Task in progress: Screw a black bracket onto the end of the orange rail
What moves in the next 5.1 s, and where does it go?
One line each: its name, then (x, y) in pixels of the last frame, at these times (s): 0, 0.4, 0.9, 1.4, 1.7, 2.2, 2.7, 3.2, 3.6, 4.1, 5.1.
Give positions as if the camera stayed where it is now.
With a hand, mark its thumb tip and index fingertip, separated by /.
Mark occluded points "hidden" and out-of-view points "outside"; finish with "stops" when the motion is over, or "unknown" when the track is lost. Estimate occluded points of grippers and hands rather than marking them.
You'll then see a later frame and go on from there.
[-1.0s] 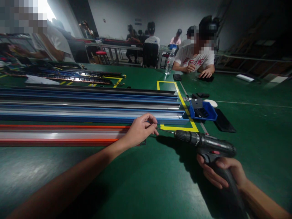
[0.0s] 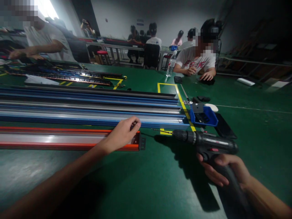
black cordless drill: (214, 146) (198, 134) (199, 139) (197, 140) (196, 141) stops
left hand: (141, 123)/(141, 126) (142, 129)/(138, 134) (141, 133)/(136, 137) stops
right hand: (215, 161)/(201, 158) (200, 145)/(189, 146) (203, 153)/(192, 151) (201, 154)/(190, 152) (199, 154)/(189, 153) stops

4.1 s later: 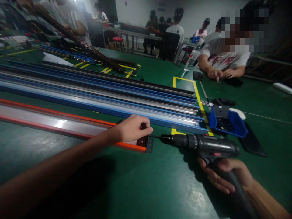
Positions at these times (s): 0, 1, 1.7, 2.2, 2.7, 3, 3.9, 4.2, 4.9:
right hand: (219, 166)/(205, 164) (219, 168)/(203, 164) (218, 166)/(203, 164) (214, 162)/(204, 164) stops

